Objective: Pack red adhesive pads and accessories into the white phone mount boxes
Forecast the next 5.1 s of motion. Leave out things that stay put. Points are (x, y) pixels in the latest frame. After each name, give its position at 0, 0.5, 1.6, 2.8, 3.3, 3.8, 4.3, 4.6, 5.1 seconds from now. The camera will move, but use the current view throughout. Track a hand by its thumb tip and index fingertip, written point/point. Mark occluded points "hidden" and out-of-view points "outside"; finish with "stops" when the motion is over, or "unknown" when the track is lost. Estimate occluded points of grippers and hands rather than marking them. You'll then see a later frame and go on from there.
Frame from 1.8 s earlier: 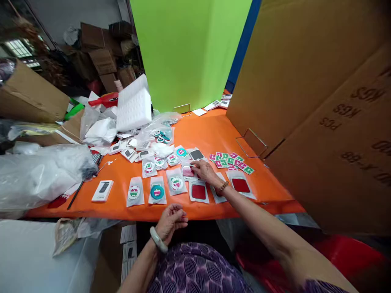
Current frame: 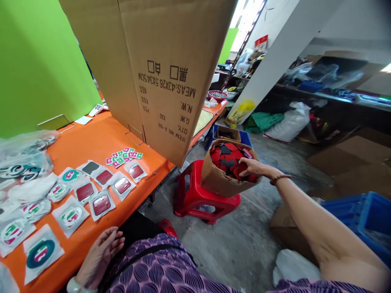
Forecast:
stack of red adhesive pads: hidden (252, 168) (46, 276) (41, 292) (50, 277) (43, 264) (46, 270) (47, 271) (43, 273)
red adhesive pad: hidden hidden hidden hidden hidden hidden (68, 197) (65, 178) (71, 180)
crumpled white plastic bag: (32, 188) (32, 188) (32, 188) (32, 188) (98, 134) (110, 146) stops
left hand: (119, 235)/(117, 229) (121, 233)/(118, 228) (29, 270)/(58, 250) (38, 280)/(48, 267) (44, 268)/(60, 254) (42, 259)/(46, 247) (42, 261)/(52, 250) (37, 266)/(51, 249) (40, 267)/(46, 254)
right hand: (241, 174)/(240, 167) (245, 157)/(251, 157) (40, 218)/(42, 214) (38, 180)/(29, 181) (99, 141)/(97, 140) (48, 255)/(58, 243) (63, 197)/(70, 189) (62, 177)/(65, 173) (68, 179)/(66, 175)

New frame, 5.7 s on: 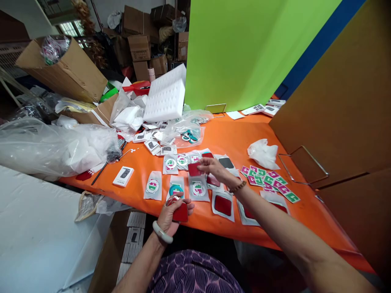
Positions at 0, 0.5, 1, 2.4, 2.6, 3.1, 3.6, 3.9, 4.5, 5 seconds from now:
stack of red adhesive pads: (178, 210) (182, 209) (177, 203) (180, 220) (185, 224) (182, 220) (162, 229) (168, 224) (167, 184) (170, 185)
red adhesive pad: (195, 169) (196, 160) stops
left hand: (183, 199)/(182, 195) (179, 198)/(183, 195) (179, 198)/(176, 192) (183, 211)/(183, 207) (185, 215)/(186, 211) (185, 214)/(182, 209) (166, 217)/(167, 215) (169, 217)/(168, 212) (167, 179)/(165, 177) (172, 180)/(168, 179)
right hand: (196, 169)/(198, 169) (199, 157)/(198, 155) (182, 198)/(183, 195) (198, 185)/(197, 182) (198, 185)/(197, 182) (186, 209)/(186, 207) (177, 188)/(182, 187) (174, 204)/(179, 207) (185, 191)/(184, 189) (189, 190)/(187, 186)

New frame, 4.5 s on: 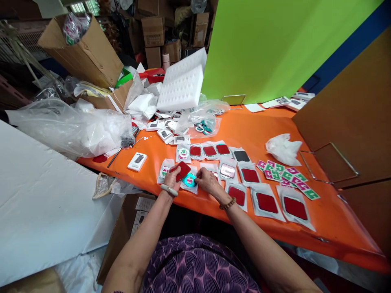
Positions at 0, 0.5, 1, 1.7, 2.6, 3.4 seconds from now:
stack of red adhesive pads: (181, 171) (185, 172) (188, 174) (176, 207) (175, 200) (171, 199)
red adhesive pad: hidden hidden hidden (196, 178) (187, 181) (189, 181)
teal ring: (190, 180) (197, 179) (208, 127) hidden hidden hidden
left hand: (182, 165)/(180, 164) (187, 167)/(182, 166) (191, 168)/(186, 167) (177, 194)/(175, 197) (180, 192)/(177, 193) (172, 191)/(171, 192)
right hand: (199, 179)/(197, 177) (203, 178)/(202, 174) (209, 134)/(213, 131) (195, 174)/(198, 172) (184, 173)/(186, 174) (182, 169)/(181, 172)

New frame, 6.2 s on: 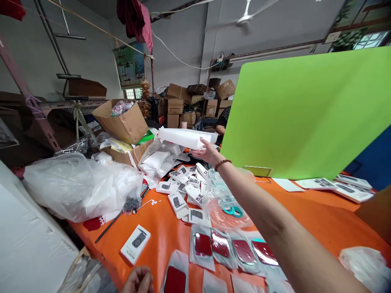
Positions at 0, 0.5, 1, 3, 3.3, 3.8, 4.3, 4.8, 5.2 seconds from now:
white foam sheet: (186, 138) (197, 159) stops
pile of flat white boxes: (188, 191) (189, 192) (193, 196) hidden (195, 206) (195, 222) stops
white phone mount box: hidden hidden hidden hidden hidden hidden hidden (186, 198) outside
right hand: (199, 140)/(198, 144) (197, 167)/(200, 167) (194, 173)/(197, 169) unknown

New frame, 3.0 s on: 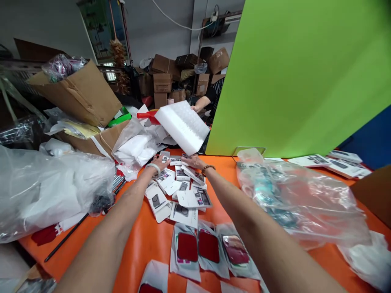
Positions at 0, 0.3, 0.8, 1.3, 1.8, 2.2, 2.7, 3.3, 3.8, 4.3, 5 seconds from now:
pile of flat white boxes: hidden (179, 196) (178, 217) (176, 216) (175, 224) stops
white phone mount box: hidden hidden hidden hidden (162, 195) hidden hidden outside outside hidden hidden
white accessory pouch: (153, 280) (153, 280) (153, 280) (153, 280) (153, 280) (153, 280) (153, 280) (143, 291) outside outside hidden

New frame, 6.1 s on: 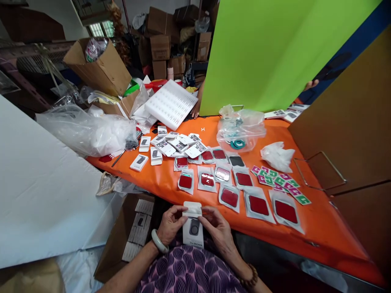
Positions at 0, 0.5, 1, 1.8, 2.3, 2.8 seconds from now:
white phone mount box: (193, 225) (194, 227) (194, 233) (194, 237) (193, 238) (178, 201)
left hand: (189, 217)/(188, 210) (191, 213)/(189, 216) (192, 221)/(190, 221) (191, 225)/(190, 225) (192, 231)/(191, 224) (175, 190)/(176, 188)
right hand: (199, 216)/(200, 211) (197, 212)/(202, 215) (197, 221)/(197, 225) (194, 224)/(192, 225) (193, 229)/(192, 225) (189, 197)/(187, 191)

